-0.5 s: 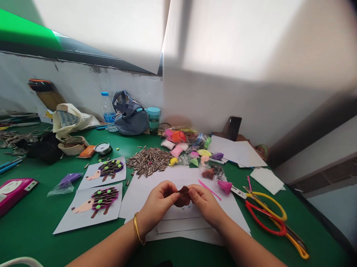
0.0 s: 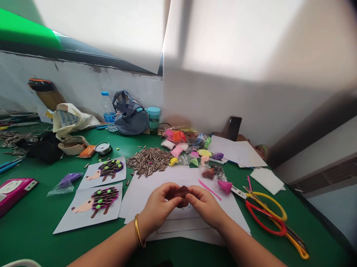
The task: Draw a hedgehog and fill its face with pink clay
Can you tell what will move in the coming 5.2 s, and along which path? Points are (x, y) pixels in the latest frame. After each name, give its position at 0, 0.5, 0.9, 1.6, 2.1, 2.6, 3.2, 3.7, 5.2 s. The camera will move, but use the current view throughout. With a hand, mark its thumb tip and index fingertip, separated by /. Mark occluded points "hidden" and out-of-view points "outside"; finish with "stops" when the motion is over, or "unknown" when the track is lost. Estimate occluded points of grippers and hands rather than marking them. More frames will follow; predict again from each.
brown clay piece: (181, 196) (179, 196) (181, 199) (185, 200) (186, 192) (182, 195) (185, 194) (183, 192) (189, 194)
left hand: (184, 199)/(181, 192) (183, 198)/(181, 187) (182, 198)/(180, 185) (181, 197)/(182, 194) (175, 189)/(176, 183) (172, 203)/(176, 198) (174, 203)/(183, 200) (180, 194)/(181, 195) (172, 206)/(183, 189)
right hand: (185, 195)/(181, 198) (185, 195)/(182, 199) (186, 192)/(184, 191) (181, 203)/(182, 191) (188, 191)/(185, 191) (187, 193)/(183, 192) (190, 194)/(184, 190) (184, 197)/(184, 190) (194, 188)/(189, 184)

